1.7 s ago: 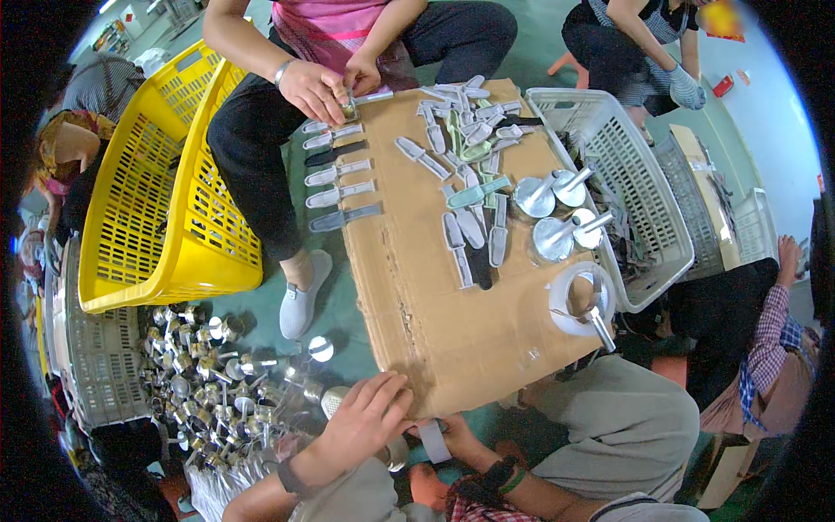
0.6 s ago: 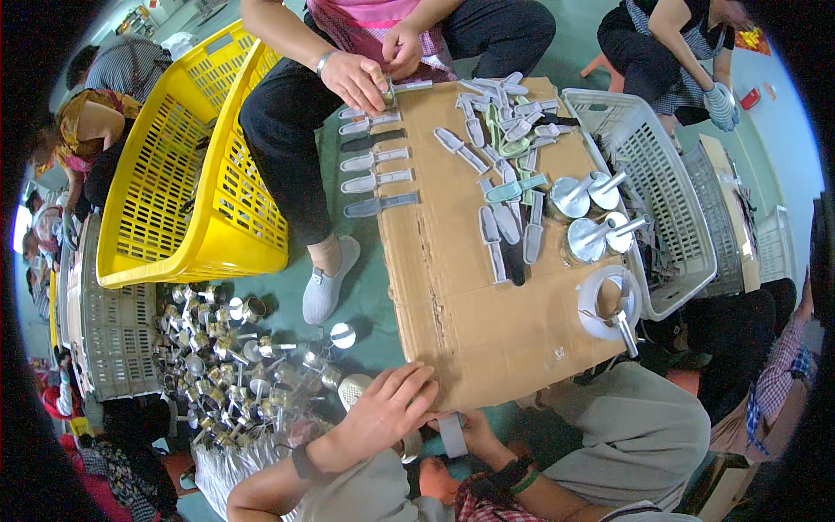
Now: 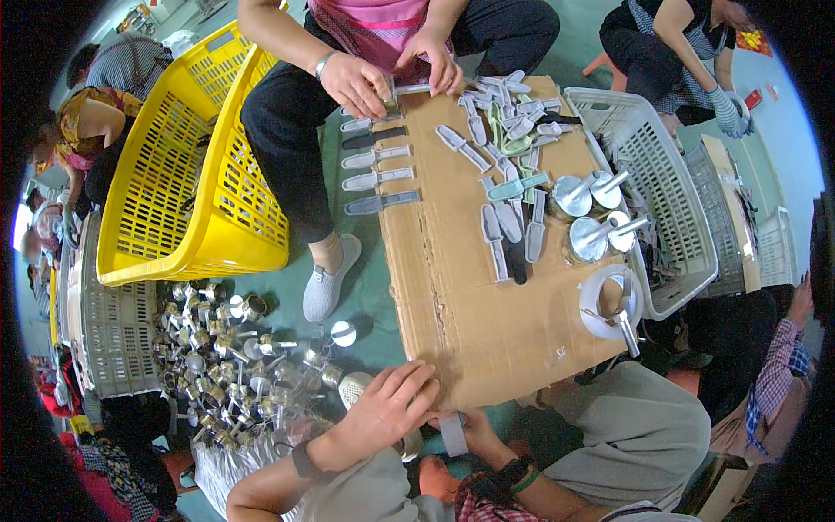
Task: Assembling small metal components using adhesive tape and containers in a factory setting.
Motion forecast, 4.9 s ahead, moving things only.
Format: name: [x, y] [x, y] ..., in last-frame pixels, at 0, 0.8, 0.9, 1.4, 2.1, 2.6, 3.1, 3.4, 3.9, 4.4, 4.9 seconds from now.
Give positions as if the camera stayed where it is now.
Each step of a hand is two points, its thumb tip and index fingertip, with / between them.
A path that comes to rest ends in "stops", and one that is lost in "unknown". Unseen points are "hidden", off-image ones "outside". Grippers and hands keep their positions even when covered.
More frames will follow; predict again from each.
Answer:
clear adhesive tape roll: [453, 435] [452, 435] [453, 435] [453, 435] [452, 435] [453, 435] [453, 435] [452, 436] [451, 434] [447, 424] [443, 416]
left hand: [432, 416]/[435, 385] [432, 416]/[434, 386] [432, 416]/[434, 386] [432, 416]/[435, 385] [432, 417]/[434, 386] [432, 417]/[435, 385] [431, 416]/[434, 385] [432, 416]/[435, 386] [430, 418]/[435, 387] [389, 375]/[404, 361] [156, 480]/[148, 444]
right hand: [434, 426]/[434, 411] [433, 424]/[436, 410] [434, 423]/[435, 410] [434, 423]/[436, 410] [435, 423]/[435, 412] [436, 422]/[435, 412] [434, 425]/[434, 414] [435, 425]/[436, 414] [435, 426]/[435, 411] [433, 414]/[436, 406] [431, 401]/[432, 398]

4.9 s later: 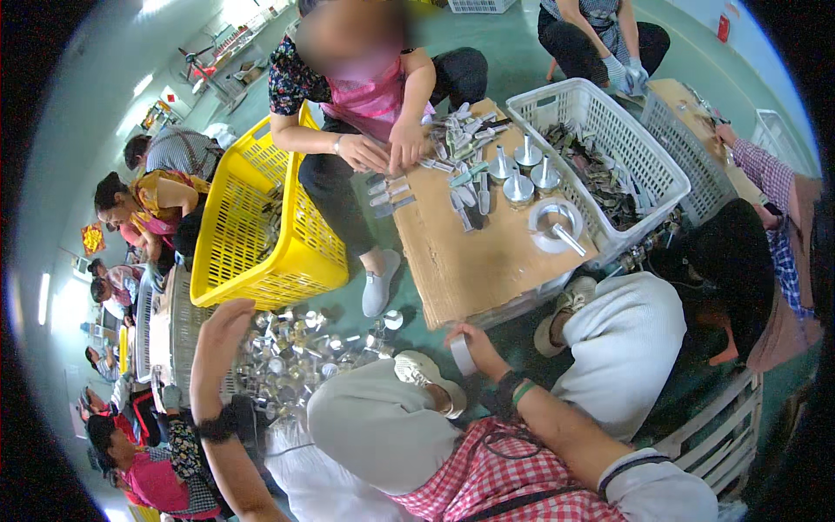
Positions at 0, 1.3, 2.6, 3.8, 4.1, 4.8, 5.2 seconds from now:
left hand: [250, 319]/[251, 308] [467, 346]/[448, 323] stops
right hand: [452, 342]/[452, 339] [456, 337]/[449, 329] [459, 337]/[452, 326] [463, 331]/[453, 329] [464, 331]/[455, 327] [460, 333]/[452, 327] [463, 326]/[450, 326]

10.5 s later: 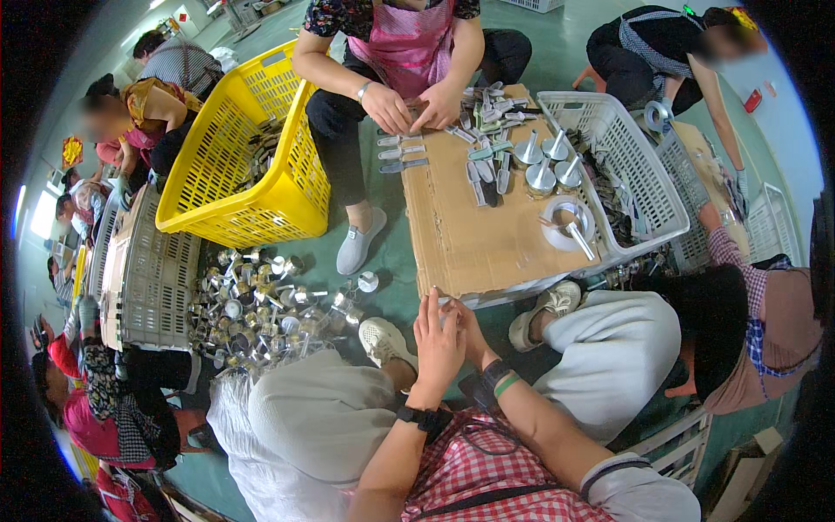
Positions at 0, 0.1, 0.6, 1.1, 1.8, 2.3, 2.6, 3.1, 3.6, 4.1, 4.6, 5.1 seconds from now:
clear adhesive tape roll: hidden hidden hidden hidden hidden [443, 357] [448, 361] [445, 359] [447, 366] [447, 368] [448, 377] [448, 426]
left hand: [458, 333]/[455, 311] [458, 333]/[455, 311] [458, 332]/[455, 313] [458, 331]/[455, 313] [455, 317]/[438, 293] [436, 300]/[436, 294] [431, 328]/[412, 312] [450, 379]/[451, 379] [451, 391]/[450, 386] [450, 391]/[451, 386] [454, 397]/[456, 390] [460, 459]/[459, 443]
right hand: [450, 306]/[440, 305] [451, 306]/[442, 310] [449, 305]/[439, 307] [448, 307]/[438, 307] [447, 333]/[443, 325] [446, 349]/[443, 334] [442, 354]/[439, 338] [446, 354]/[439, 341] [447, 364]/[434, 338] [447, 366]/[434, 344] [451, 371]/[435, 354] [451, 408]/[437, 395]

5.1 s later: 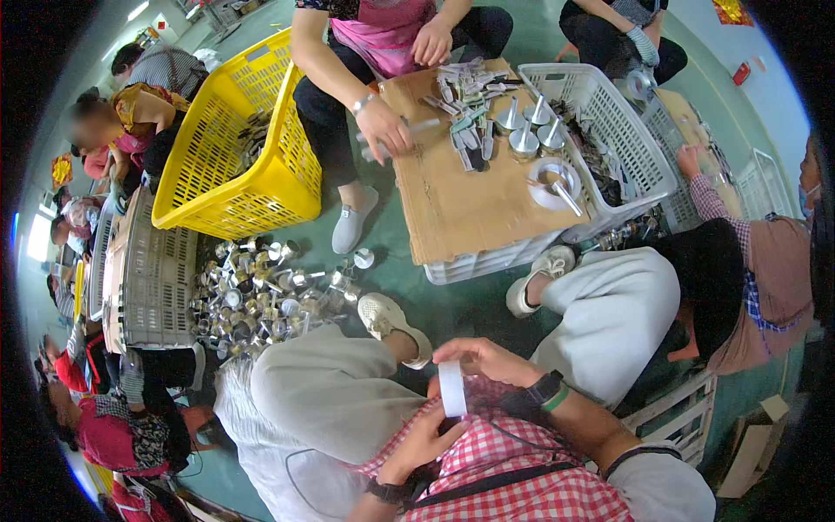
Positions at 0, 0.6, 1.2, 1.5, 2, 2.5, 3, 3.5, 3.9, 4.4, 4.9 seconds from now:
clear adhesive tape roll: [451, 389] [447, 347] [456, 353] [452, 343] [458, 339] stops
slim metal utility knife: [568, 198] [568, 198] [568, 198] [568, 198] [550, 186] [568, 143] [511, 198] [530, 215] [525, 216] [520, 217] [543, 218]
left hand: [466, 422]/[464, 406] [418, 292]/[420, 287] [453, 317]/[461, 308] [449, 318]/[457, 312] [447, 305]/[459, 314] [450, 305]/[461, 309] stops
right hand: [453, 370]/[437, 357] [449, 344]/[437, 337] [462, 348]/[446, 344] [500, 286]/[491, 274] [541, 188]/[544, 182] [549, 138]/[551, 134] [509, 201]/[512, 200] [525, 216]/[530, 216] [527, 224]/[530, 222] [515, 222]/[518, 222] [497, 203]/[504, 214]

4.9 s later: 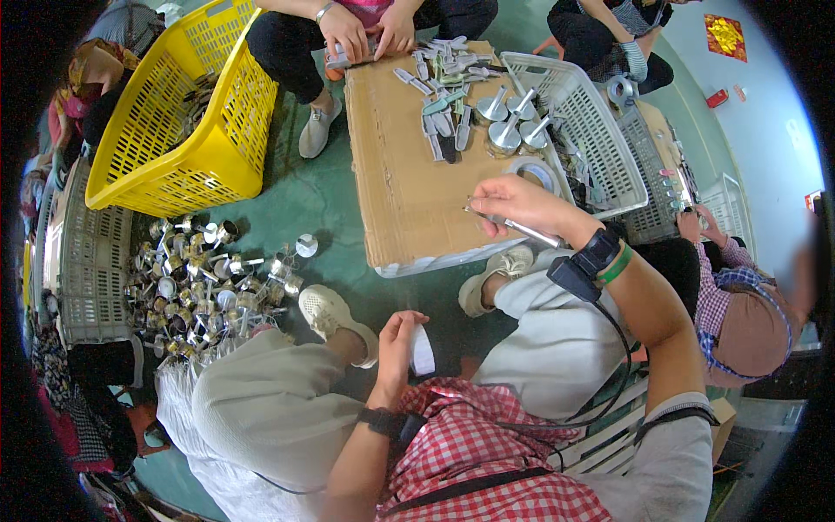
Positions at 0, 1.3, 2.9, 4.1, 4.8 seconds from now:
right hand: [475, 208]/[479, 220] [474, 203]/[480, 222] [451, 208]/[449, 208] [437, 284]/[441, 280] [437, 284]/[439, 282]

